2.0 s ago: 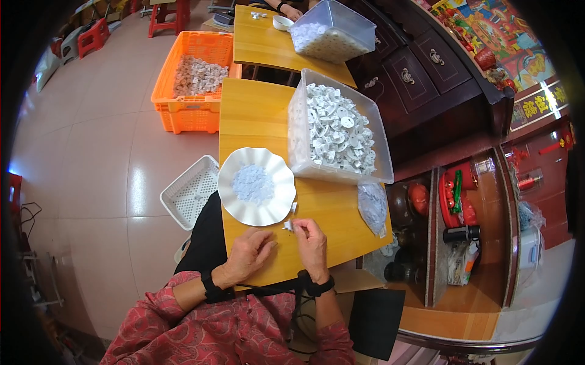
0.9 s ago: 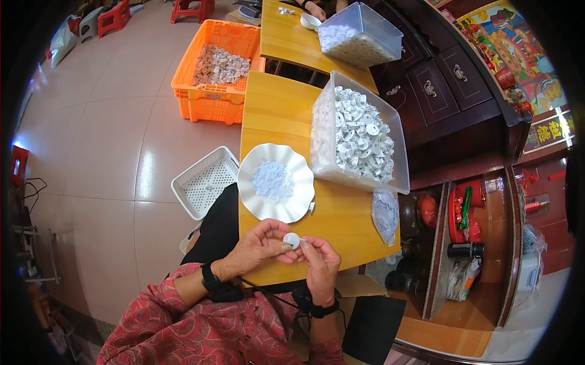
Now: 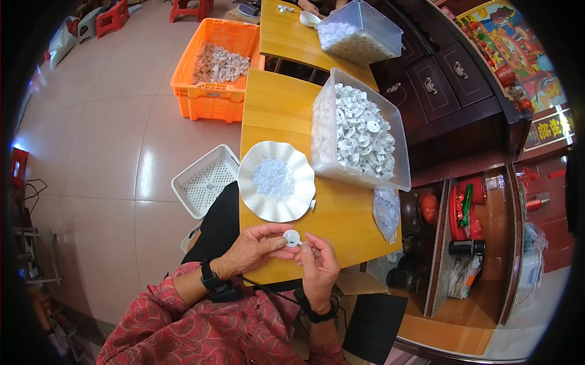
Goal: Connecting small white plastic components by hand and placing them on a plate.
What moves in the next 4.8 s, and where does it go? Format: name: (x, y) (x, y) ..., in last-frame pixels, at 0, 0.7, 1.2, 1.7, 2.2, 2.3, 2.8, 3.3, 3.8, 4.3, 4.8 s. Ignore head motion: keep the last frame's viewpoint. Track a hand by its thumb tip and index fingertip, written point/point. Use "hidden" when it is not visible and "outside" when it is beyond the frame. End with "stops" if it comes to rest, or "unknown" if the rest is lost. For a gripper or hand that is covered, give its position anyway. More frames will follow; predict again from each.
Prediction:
round white plastic component: (292, 238) (288, 239) (288, 242) (282, 244) (282, 241) (281, 242) (275, 239) hidden hidden hidden hidden
round white plastic component: (313, 203) (313, 203) (313, 203) (313, 203) (313, 203) (313, 203) (313, 203) (313, 203) (314, 205) (297, 216) (259, 217)
left hand: (282, 239)/(293, 229) (277, 241)/(289, 229) (280, 249)/(289, 234) (279, 252)/(288, 237) (277, 249)/(286, 234) (277, 250)/(285, 235) (272, 247)/(280, 232) (201, 185)/(203, 183) (201, 186)/(202, 187) (263, 206)/(266, 196) (264, 226)/(266, 211)
right hand: (305, 246)/(307, 236) (297, 245)/(308, 236) (294, 246)/(306, 237) (293, 247)/(300, 240) (289, 245)/(293, 247) (288, 245)/(292, 247) (283, 241)/(285, 242) (314, 222)/(316, 219) (314, 212)/(318, 206) (301, 222)/(304, 215) (285, 222)/(283, 209)

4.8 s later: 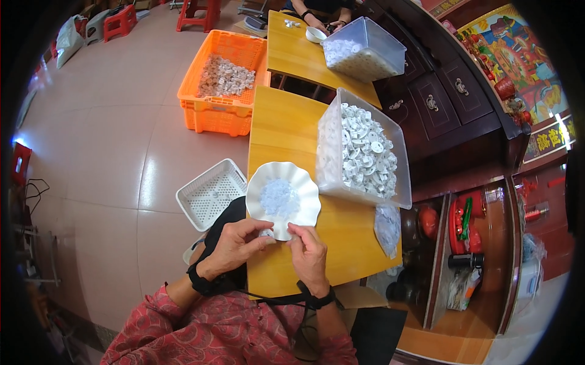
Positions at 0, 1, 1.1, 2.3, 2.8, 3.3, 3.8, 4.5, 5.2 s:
round white plastic component: (267, 235) (261, 238) (262, 237) hidden hidden (287, 248) stops
left hand: (271, 242)/(272, 228) (262, 238)/(266, 228) (262, 238)/(266, 228) (287, 254)/(292, 255) (287, 247)/(293, 250) (275, 242)/(291, 235) (276, 248)/(290, 237) (279, 252)/(290, 240) (279, 253)/(288, 241)
right hand: (290, 238)/(288, 226) (297, 246)/(295, 237) (297, 246)/(295, 238) (295, 258)/(300, 241) (298, 254)/(299, 253) (301, 255)/(306, 254) (293, 256)/(299, 255) stops

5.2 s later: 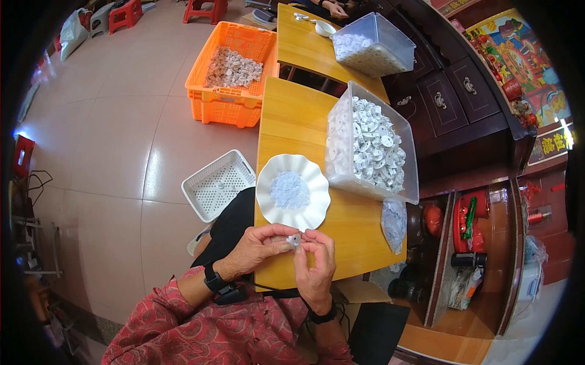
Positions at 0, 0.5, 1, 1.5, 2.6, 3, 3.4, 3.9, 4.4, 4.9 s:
white scalloped plate: (292, 193) (292, 193) (292, 193) (292, 196) (324, 229) (331, 229) stops
round white plastic component: (293, 240) (290, 239) (276, 229) hidden hidden hidden hidden hidden hidden hidden
round white plastic component: hidden hidden hidden hidden hidden hidden hidden (323, 246) (297, 255) (298, 257)
left hand: (288, 244)/(298, 232) (285, 243)/(293, 232) (269, 229)/(276, 219) (204, 189)/(205, 188) (275, 222)/(277, 219) (285, 234)/(286, 231) (282, 240)/(283, 238) (301, 250)/(311, 244) (294, 255)/(302, 248) (295, 258)/(303, 250)
right hand: (300, 247)/(305, 246) (298, 245)/(301, 243) (295, 239)/(300, 237) (318, 224)/(336, 214) (340, 262)/(337, 267) (386, 206)/(388, 200) (376, 146)/(382, 134) (321, 254)/(338, 226) (334, 260)/(338, 244) (341, 262)/(339, 250)

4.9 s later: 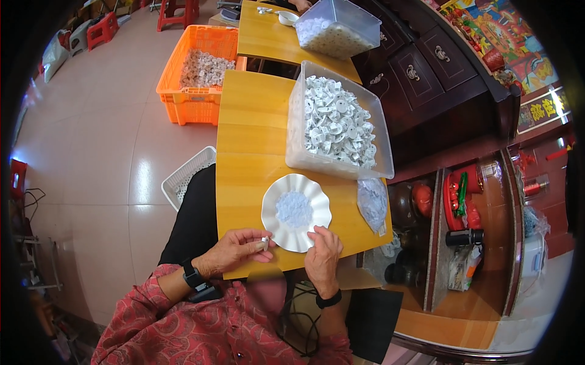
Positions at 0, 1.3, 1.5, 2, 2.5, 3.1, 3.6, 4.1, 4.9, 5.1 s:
tiny translucent plastic insert: hidden (287, 246) (280, 240) (279, 247) (275, 247) (273, 248) (274, 248) (273, 247) hidden hidden
right hand: (315, 246)/(311, 234) (291, 252)/(292, 248) (286, 248)/(285, 241) (282, 251)/(288, 236) (277, 251)/(286, 235) (275, 251)/(282, 235) (277, 252)/(285, 236) (277, 250)/(283, 234) (273, 252)/(279, 235) (271, 251)/(277, 234)

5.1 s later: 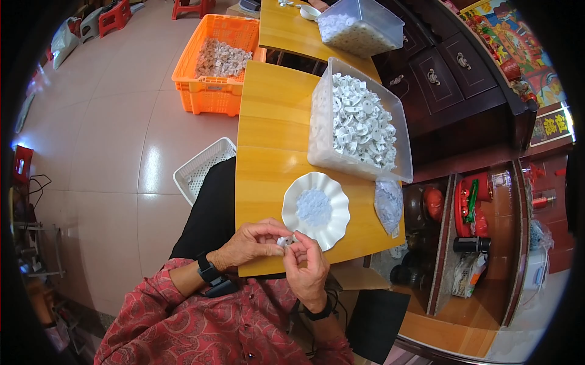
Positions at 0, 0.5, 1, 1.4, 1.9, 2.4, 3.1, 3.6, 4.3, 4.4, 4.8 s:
left hand: (281, 252)/(290, 236) (282, 253)/(290, 236) (279, 252)/(286, 234) (278, 251)/(285, 232) (276, 248)/(283, 231) (196, 175)/(198, 175) (205, 164)/(207, 163) (253, 214)/(258, 207) (273, 241)/(281, 228) (273, 240)/(281, 232) (274, 240)/(283, 236)
right hand: (289, 250)/(297, 233) (290, 248)/(299, 233) (285, 246)/(295, 234) (289, 246)/(300, 232) (286, 245)/(296, 233) (309, 237)/(311, 232) (355, 174)/(359, 171) (356, 150)/(358, 152) (281, 243)/(284, 241) (280, 247)/(284, 243) (318, 236)/(317, 228)

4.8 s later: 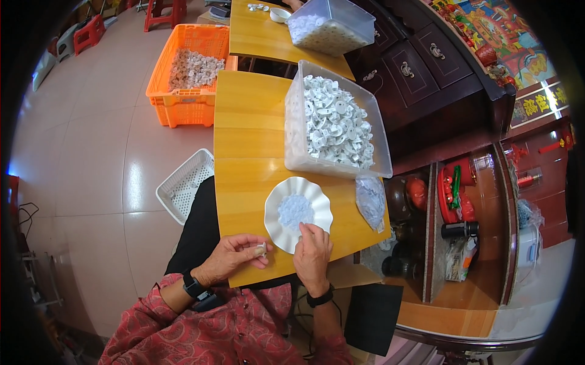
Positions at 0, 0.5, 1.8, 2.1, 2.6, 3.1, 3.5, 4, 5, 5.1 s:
tiny translucent plastic insert: hidden hidden hidden hidden hidden (296, 245) (277, 251) (276, 250) stops
right hand: (303, 240)/(301, 232) (315, 251)/(310, 238) (289, 257)/(298, 240) (288, 259)/(296, 240) (299, 248)/(302, 246) (300, 247)/(298, 240) (283, 253)/(285, 241) (279, 254)/(286, 239) (277, 253)/(283, 242) (277, 254)/(282, 243)

